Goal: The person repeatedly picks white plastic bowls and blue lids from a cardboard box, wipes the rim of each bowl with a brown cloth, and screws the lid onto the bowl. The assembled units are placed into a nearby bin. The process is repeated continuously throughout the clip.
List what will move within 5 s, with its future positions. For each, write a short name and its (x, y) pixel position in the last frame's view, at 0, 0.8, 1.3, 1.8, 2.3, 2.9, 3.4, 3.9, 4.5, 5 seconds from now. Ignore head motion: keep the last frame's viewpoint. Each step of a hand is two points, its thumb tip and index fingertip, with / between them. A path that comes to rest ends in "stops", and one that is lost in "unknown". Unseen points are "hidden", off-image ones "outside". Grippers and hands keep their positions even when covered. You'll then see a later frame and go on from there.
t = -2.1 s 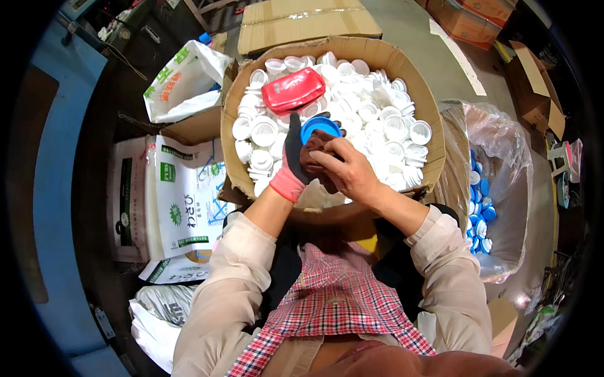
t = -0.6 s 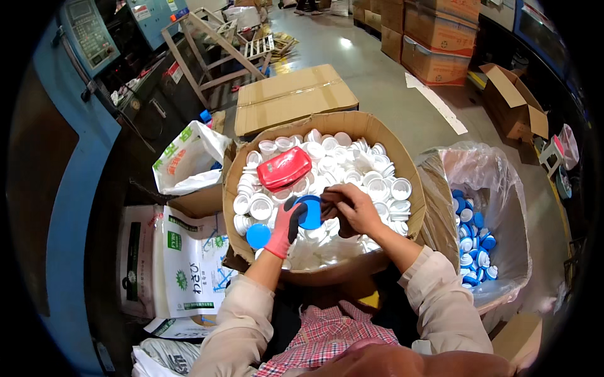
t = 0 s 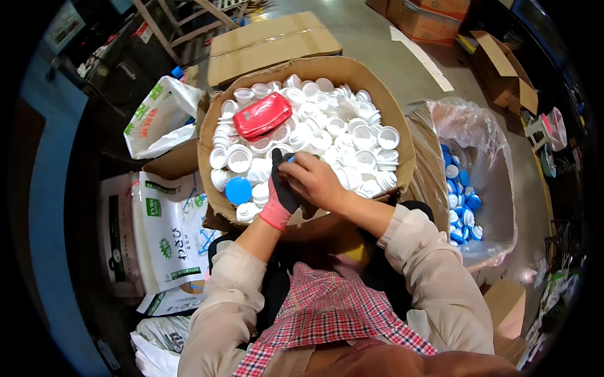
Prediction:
brown cloth: (304, 200) (296, 179) stops
blue plastic lid: (291, 159) (257, 164) (272, 162) (289, 148) (272, 159) (288, 167) (291, 167) (295, 162) (309, 162) (369, 158)
white plastic bowl: hidden hidden (333, 159) (316, 190) (327, 153) (307, 168) (307, 169) (306, 170) (315, 172) (372, 161)
left hand: (289, 162)/(301, 157) (223, 145)/(267, 134) (246, 143)/(280, 136) (287, 153)/(279, 125) (245, 144)/(284, 134) (308, 181)/(292, 146) (314, 190)/(289, 149) (306, 177)/(304, 147) (310, 173)/(307, 148) (236, 188)/(235, 177)
right hand: (290, 180)/(287, 170) (363, 141)/(366, 137) (333, 179)/(325, 154) (324, 205)/(302, 179) (347, 153)/(334, 133) (310, 188)/(304, 152) (310, 188)/(299, 157) (311, 190)/(311, 143) (320, 182)/(319, 153) (367, 162)/(374, 145)

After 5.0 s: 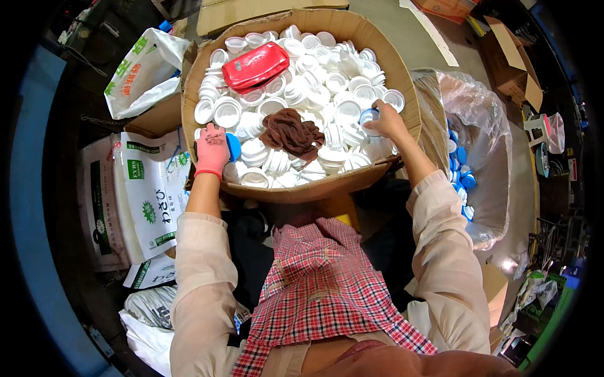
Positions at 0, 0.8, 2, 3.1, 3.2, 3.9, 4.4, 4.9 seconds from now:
blue plastic lid: (369, 120) (367, 125) (367, 125) (367, 125) (367, 125) (367, 125) (363, 100) (358, 75)
blue plastic lid: (230, 147) hidden (274, 116) (273, 121) (275, 121) (286, 115) (299, 118) (300, 119)
white plastic bowl: (371, 123) hidden hidden (364, 123) (364, 123) (364, 123) (365, 102) (365, 74)
white plastic bowl: hidden (347, 104) (336, 102) (291, 129) (293, 127) (288, 119) (299, 119) (299, 121)
left hand: (221, 147)/(220, 134) (238, 153)/(230, 133) (240, 91)/(283, 78) (295, 127)/(294, 92) (295, 129)/(296, 92) (279, 112)/(286, 101) (281, 112)/(295, 104) (276, 113)/(294, 104)
right hand: (366, 124)/(375, 107) (363, 101)/(356, 83) (341, 128)/(340, 81) (305, 150)/(288, 116) (305, 147)/(295, 108) (365, 101)/(375, 100) (367, 120)/(373, 113) (380, 84)/(362, 75)

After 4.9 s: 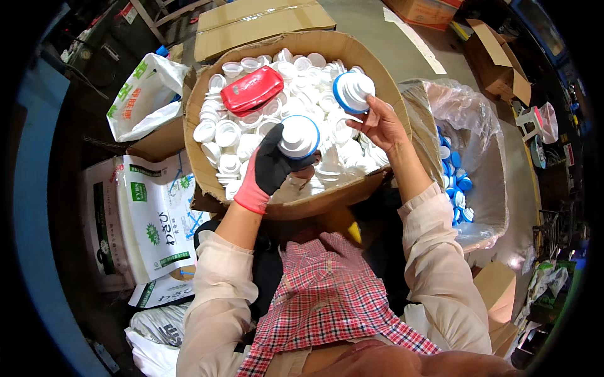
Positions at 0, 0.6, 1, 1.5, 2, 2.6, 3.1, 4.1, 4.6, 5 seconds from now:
brown cloth: (304, 168) (319, 153) (327, 144) (313, 140) (313, 158) (304, 162) hidden hidden hidden (304, 155)
blue plastic lid: (299, 136) (329, 156) (452, 140) hidden hidden hidden hidden hidden hidden hidden
white plastic bowl: (298, 138) (331, 158) (449, 142) (429, 192) hidden hidden hidden hidden hidden hidden
left hand: (278, 131)/(293, 123) (318, 157)/(318, 144) (330, 156)/(328, 146) (311, 152)/(316, 150) (293, 148)/(293, 142) (286, 146)/(286, 137) (271, 141)/(275, 136) (272, 138)/(276, 135) (291, 142)/(295, 134) (283, 136)/(276, 126)
right hand: (370, 99)/(354, 92) (361, 174)/(339, 149) (451, 160)/(451, 147) (426, 193)/(436, 194) (450, 157)/(450, 151) (304, 170)/(304, 165) (295, 168)/(294, 162) (287, 159)/(285, 152) (301, 166)/(303, 162) (317, 177)/(320, 167)

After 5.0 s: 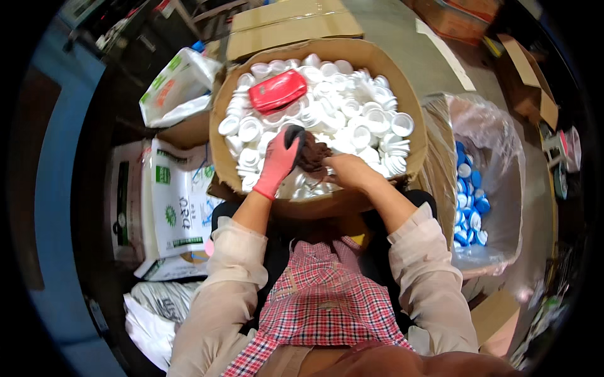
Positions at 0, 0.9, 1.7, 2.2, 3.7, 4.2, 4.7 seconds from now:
brown cloth: (312, 156) (315, 155) (318, 154) (321, 152) (311, 156) (311, 150) (292, 143)
left hand: (297, 137)/(292, 127) (282, 150)/(276, 140) (275, 148)/(270, 139) (289, 161)/(282, 148) (295, 177)/(290, 159) (307, 176)/(297, 164) (287, 173)/(274, 155)
right hand: (327, 180)/(331, 170) (382, 120)/(383, 98) (369, 139)/(376, 124) (345, 160)/(350, 149) (389, 106)/(393, 96) (405, 114)/(406, 113) (318, 186)/(308, 171)

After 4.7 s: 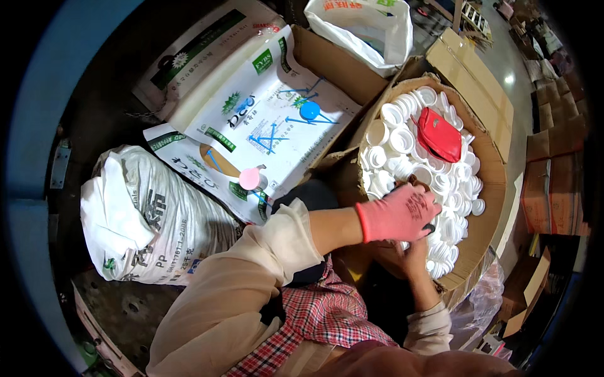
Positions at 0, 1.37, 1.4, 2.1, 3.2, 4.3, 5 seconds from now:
brown cloth: (412, 185) (410, 201) (410, 201) (421, 205) (449, 243) (449, 247) (471, 249)
blue plastic lid: (310, 111) (308, 105) (308, 101) (444, 180) (450, 221) (437, 239) (437, 239)
blue plastic lid: hidden hidden hidden (412, 199) (412, 199) (382, 186) (438, 210)
left hand: (423, 233)/(429, 210) (310, 116)/(309, 96) (309, 112)/(305, 92) (447, 168)/(439, 161) (452, 197)/(451, 208) (377, 194)/(390, 181) (448, 206)/(455, 208)
right hand: (401, 239)/(409, 224) (376, 253)/(385, 238) (376, 252)/(385, 237) (433, 200)/(437, 199) (453, 219)/(461, 212) (444, 224)/(444, 217) (448, 219)/(456, 208)

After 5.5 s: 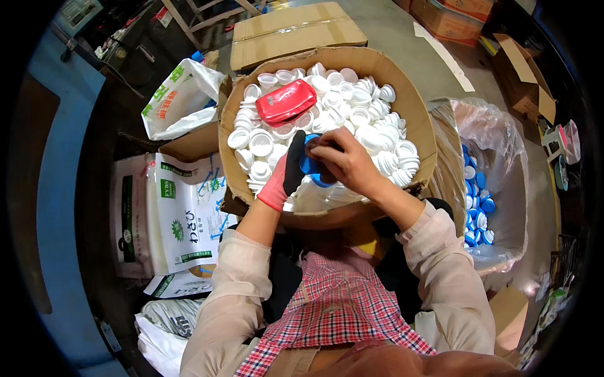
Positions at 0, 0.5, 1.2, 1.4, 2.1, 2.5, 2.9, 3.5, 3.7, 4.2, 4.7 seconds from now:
brown cloth: (323, 156) (281, 172) stops
blue plastic lid: (323, 178) (323, 178) (323, 178) (323, 178) (323, 178) (323, 178) (325, 177) (326, 177) (327, 173) (309, 142) (293, 144)
blue plastic lid: (311, 155) (261, 131) (304, 147) (311, 147) (310, 149) (311, 147) (326, 146) (365, 169) stops
white plastic bowl: hidden hidden (335, 134) (335, 140) (321, 150) (320, 151) (331, 154) (367, 170) stops
white plastic bowl: hidden hidden hidden hidden hidden hidden hidden hidden hidden (357, 135) (336, 156)
left hand: (311, 151)/(312, 135) (253, 127)/(255, 121) (327, 169)/(293, 128) (329, 167)/(299, 130) (330, 164)/(317, 130) (327, 163)/(315, 134) (330, 160)/(329, 136) (317, 172)/(316, 162) (318, 174)/(313, 159) (318, 159)/(308, 129) (272, 136)/(292, 134)
right hand: (325, 159)/(316, 153) (330, 147)/(332, 133) (351, 127)/(337, 125) (344, 149)/(335, 123) (338, 170)/(321, 141) (335, 171)/(319, 140) (339, 169)/(340, 134) (370, 179)/(370, 156) (365, 178)/(363, 156) (378, 137)/(368, 118) (347, 171)/(336, 139)

